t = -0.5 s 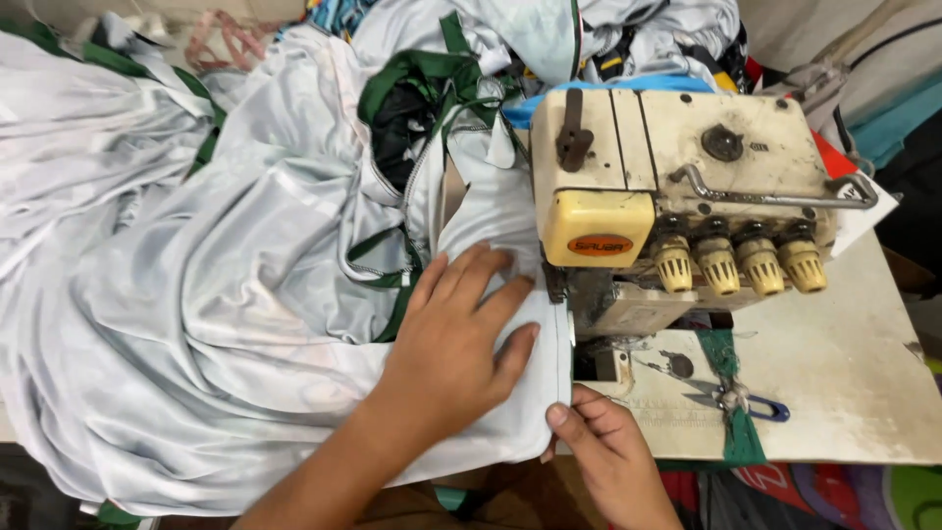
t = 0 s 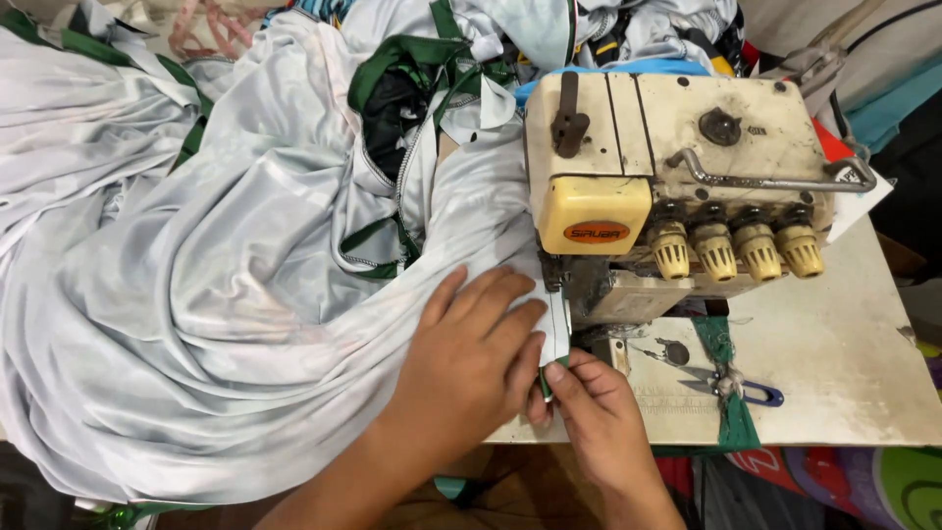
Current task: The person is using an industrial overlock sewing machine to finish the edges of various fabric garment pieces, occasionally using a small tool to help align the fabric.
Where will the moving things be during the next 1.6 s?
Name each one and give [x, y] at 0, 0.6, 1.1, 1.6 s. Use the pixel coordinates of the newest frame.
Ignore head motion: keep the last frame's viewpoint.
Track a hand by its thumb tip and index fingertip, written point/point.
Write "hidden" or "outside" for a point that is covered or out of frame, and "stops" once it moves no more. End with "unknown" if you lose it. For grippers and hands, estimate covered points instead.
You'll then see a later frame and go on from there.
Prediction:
white jersey with green trim: [316, 294] [263, 268] [184, 287] [126, 286]
blue-handled thread snips: [733, 387] [733, 387] [745, 384] [822, 386]
left hand: [541, 342]/[544, 315] [512, 224]/[515, 175] [352, 120]/[350, 110] [349, 170]/[337, 161]
right hand: [551, 371]/[536, 385] [585, 422]/[559, 397] [759, 402]/[766, 375] [832, 392]/[829, 362]

